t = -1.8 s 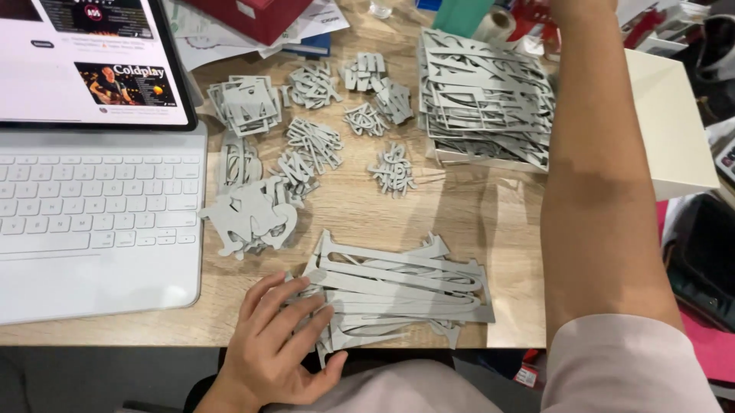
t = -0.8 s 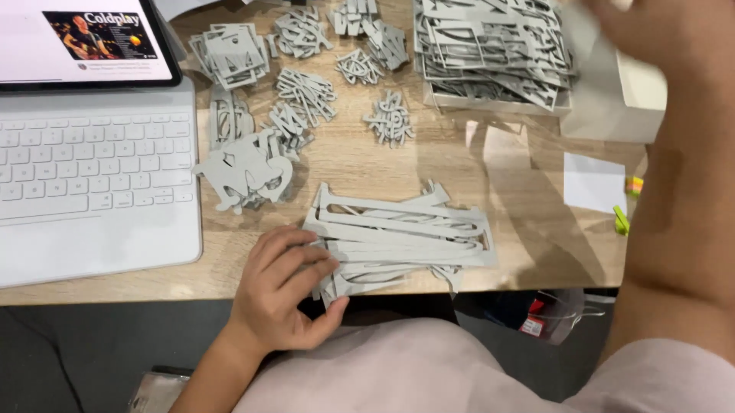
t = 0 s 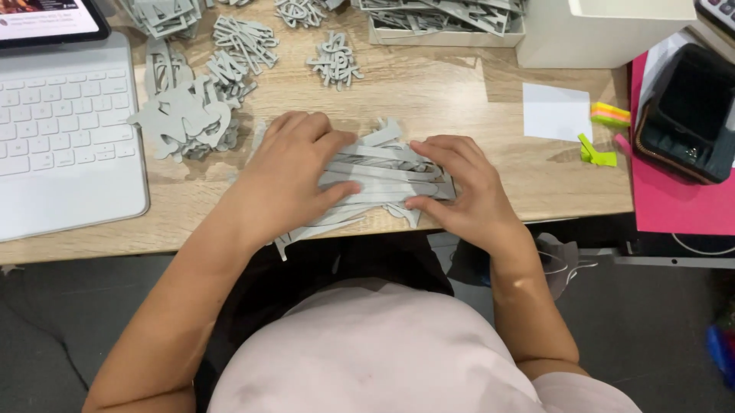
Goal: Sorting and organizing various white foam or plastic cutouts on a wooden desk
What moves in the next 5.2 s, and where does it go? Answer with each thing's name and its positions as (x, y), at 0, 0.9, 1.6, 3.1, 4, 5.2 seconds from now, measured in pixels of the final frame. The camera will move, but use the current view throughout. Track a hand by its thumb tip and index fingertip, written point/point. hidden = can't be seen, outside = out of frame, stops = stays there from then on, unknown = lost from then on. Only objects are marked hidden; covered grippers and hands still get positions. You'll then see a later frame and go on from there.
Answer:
bunch of long white letter cutouts: (362, 181) (343, 189) (301, 193) stops
white letter m cutout: hidden (379, 185) (440, 121) (471, 143) stops
white letter Z cutout: hidden hidden hidden (432, 127) (413, 157) (390, 200)
left hand: (358, 188)/(354, 139) (321, 158)/(319, 162) (360, 146)/(373, 147) (361, 204)/(349, 160) (252, 214)/(251, 189) (274, 173)/(290, 173)
right hand: (405, 202)/(414, 145) (441, 183)/(468, 118) (504, 142)/(467, 92) (481, 94)/(479, 62) (423, 82)/(420, 58) (398, 66)/(390, 56)

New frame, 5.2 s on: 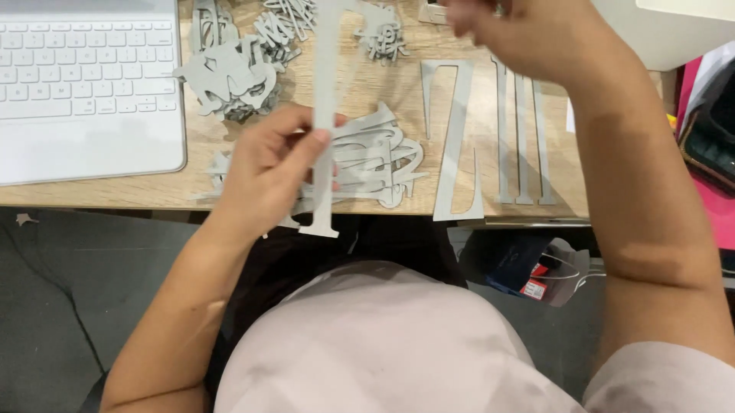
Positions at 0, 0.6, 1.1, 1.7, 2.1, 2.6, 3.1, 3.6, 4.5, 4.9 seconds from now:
bunch of long white letter cutouts: (339, 163) (339, 163) (339, 163) (327, 164) (309, 153) (299, 109) (229, 110) (230, 112) (301, 122) (282, 128)
large white letter X cutout: (325, 115) (140, 142) (277, 152) (298, 158) (300, 182) (252, 140) (184, 140) (201, 144) (304, 132) (389, 125)
slim white letter x cutout: hidden hidden hidden hidden hidden (324, 171) (294, 186) (384, 228) (449, 127) (449, 127)
white curled letter J cutout: hidden hidden hidden hidden hidden hidden (287, 128) (294, 122) (350, 123) (350, 123)
left hand: (323, 134)/(338, 137) (145, 158)/(159, 154) (260, 176)/(258, 185) (289, 168)/(271, 183) (303, 198)/(292, 194) (272, 170)/(236, 176) (213, 174)/(215, 154) (219, 169)/(223, 151) (318, 155)/(300, 158) (301, 166)/(297, 150)
right hand: (455, 39)/(447, 29) (375, 180)/(378, 159) (350, 94)/(341, 68) (380, 188)/(397, 143) (379, 170)/(368, 111) (381, 26)/(359, 37) (326, 231)/(309, 178) (427, 225)/(417, 228) (357, 207)/(369, 190) (399, 186)/(400, 188)

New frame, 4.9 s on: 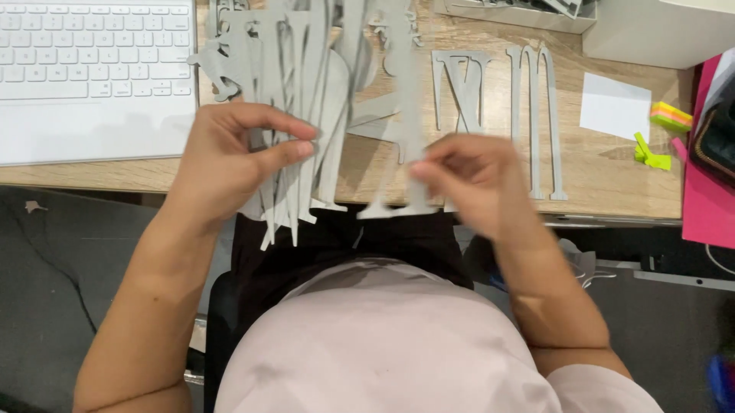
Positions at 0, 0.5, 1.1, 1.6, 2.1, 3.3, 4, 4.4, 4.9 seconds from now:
bunch of long white letter cutouts: (293, 115) (249, 116) (276, 113) (241, 108) (226, 130) (246, 128) (293, 114) (333, 108) (244, 82)
large white letter X cutout: (404, 109) (473, 116) (494, 116) (469, 122) stops
white curled letter J cutout: (373, 109) (373, 109) (373, 109) (373, 109) (324, 132) (373, 86) stops
white straight serif letter cutout: (373, 130) (373, 130) (373, 130) (373, 130) (373, 130) (339, 146) (352, 153) (361, 157) (361, 157)
white letter W cutout: hidden hidden hidden hidden hidden hidden hidden (353, 132) (237, 101)
left hand: (315, 148)/(311, 132) (268, 161)/(259, 145) (290, 150)/(288, 143) (253, 139)/(231, 131) (226, 165)/(215, 149) (252, 167)/(223, 123) (315, 171)/(237, 85) (230, 171)/(252, 159) (145, 131)/(270, 50)
right hand: (413, 170)/(414, 172) (488, 162)/(489, 137) (507, 162)/(510, 126) (446, 141)/(442, 124) (359, 148)/(354, 127) (371, 177)/(366, 159) (324, 175)/(340, 66) (408, 150)/(314, 43) (295, 128)/(256, 38)

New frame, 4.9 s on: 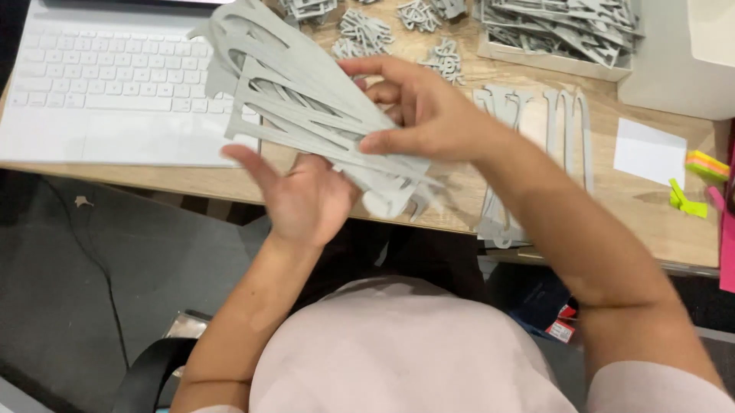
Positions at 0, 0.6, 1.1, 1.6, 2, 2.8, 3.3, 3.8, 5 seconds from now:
bunch of long white letter cutouts: (322, 109) (327, 135) (341, 137) (342, 132) (354, 134) (307, 136) (309, 152) (310, 153) (363, 143)
white curled letter J cutout: (419, 118) (419, 118) (419, 118) (419, 118) (419, 118) (419, 118) (395, 127) (404, 118) hidden
white letter W cutout: (327, 126) (342, 154) (428, 115) (582, 102) (545, 120) (475, 170) stops
left hand: (233, 144)/(339, 83) (284, 131)/(369, 113) (332, 127)/(383, 126) (330, 128)/(385, 128) (330, 126)/(391, 127) (270, 131)/(342, 121) (273, 143)/(344, 131) (309, 163)/(340, 145) (348, 163)/(357, 137)
right hand: (358, 151)/(332, 74) (385, 163)/(378, 146) (407, 155)/(407, 140) (531, 157)/(520, 132) (523, 177)/(512, 148) (499, 192)/(502, 171) (417, 130)/(407, 105) (420, 119)/(413, 107) (390, 172)/(416, 102)

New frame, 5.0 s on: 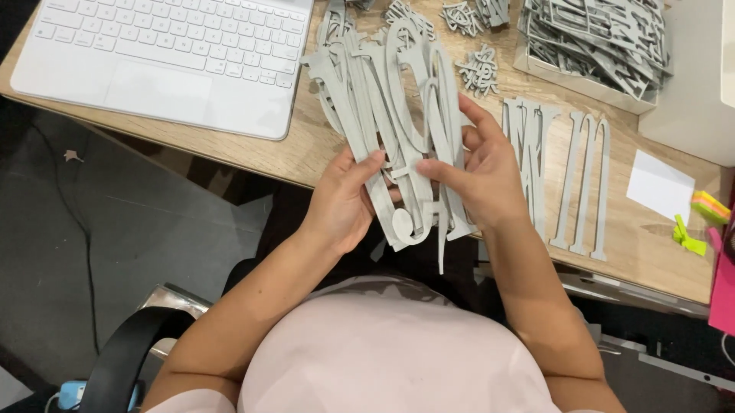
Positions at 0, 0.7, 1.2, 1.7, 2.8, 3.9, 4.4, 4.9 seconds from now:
bunch of long white letter cutouts: (396, 132) (396, 140) (367, 128) (328, 106) (359, 131) (106, 104) (232, 133) (351, 123)
small bunch of white letters with A and n: hidden hidden (443, 152) (454, 157) (466, 180) stops
white letter P cutout: hidden hidden hidden hidden (382, 122) (332, 67) (275, 123) (275, 123)
small bunch of white U and J letters: hidden hidden hidden hidden hidden hidden (258, 130) (378, 122)
left hand: (380, 150)/(391, 125) (399, 154)/(381, 126) (386, 154)/(357, 117) (363, 141)/(324, 100) (368, 185)/(360, 129) (132, 137)/(81, 75) (215, 145)/(241, 107) (364, 152)/(355, 115)
right hand: (420, 165)/(454, 100) (434, 148)/(435, 140) (460, 148)/(456, 140) (440, 151)/(457, 126) (393, 90)/(403, 36) (424, 111)/(427, 95) (372, 178)/(353, 154) (374, 143)/(394, 129)

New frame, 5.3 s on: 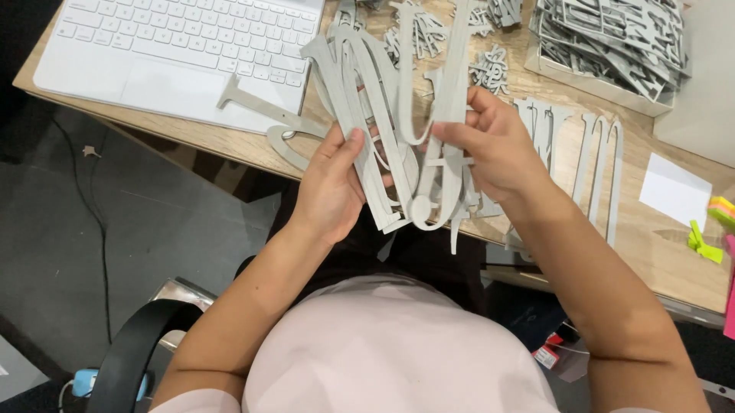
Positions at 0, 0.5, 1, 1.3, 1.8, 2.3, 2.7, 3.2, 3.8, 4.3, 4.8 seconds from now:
bunch of long white letter cutouts: (365, 126) (390, 131) (388, 129) (405, 138) (375, 130) (379, 136) hidden hidden hidden hidden hidden
small bunch of white U and J letters: (440, 115) (477, 117) (483, 137) (490, 154) stops
white arched serif letter cutout: hidden (405, 138) (405, 132) (428, 144) (461, 149) (498, 169) stops
white letter P cutout: hidden hidden hidden hidden (375, 130) (383, 136) (408, 120) (419, 86) (308, 119) (306, 116) (305, 122)
white curly letter g cutout: hidden hidden hidden hidden (378, 141) (377, 136) (363, 137) (236, 99) (198, 103) (186, 78) (140, 98)
left hand: (360, 126)/(373, 110) (372, 125)/(395, 107) (367, 124)/(389, 101) (399, 141)/(410, 129) (370, 128)/(352, 155) (360, 124)/(373, 143) (341, 120)/(365, 106) (208, 99)/(219, 64) (198, 93)/(174, 57) (181, 74)/(145, 28) (101, 96)/(84, 53)
right hand: (428, 126)/(441, 109) (472, 119)/(490, 82) (484, 132)/(489, 87) (416, 125)/(440, 74) (479, 109)/(470, 92) (470, 77)/(468, 48) (457, 87)/(462, 83) (484, 105)/(493, 80) (371, 148)/(377, 132) (365, 146)/(367, 129) (363, 148)/(366, 130)

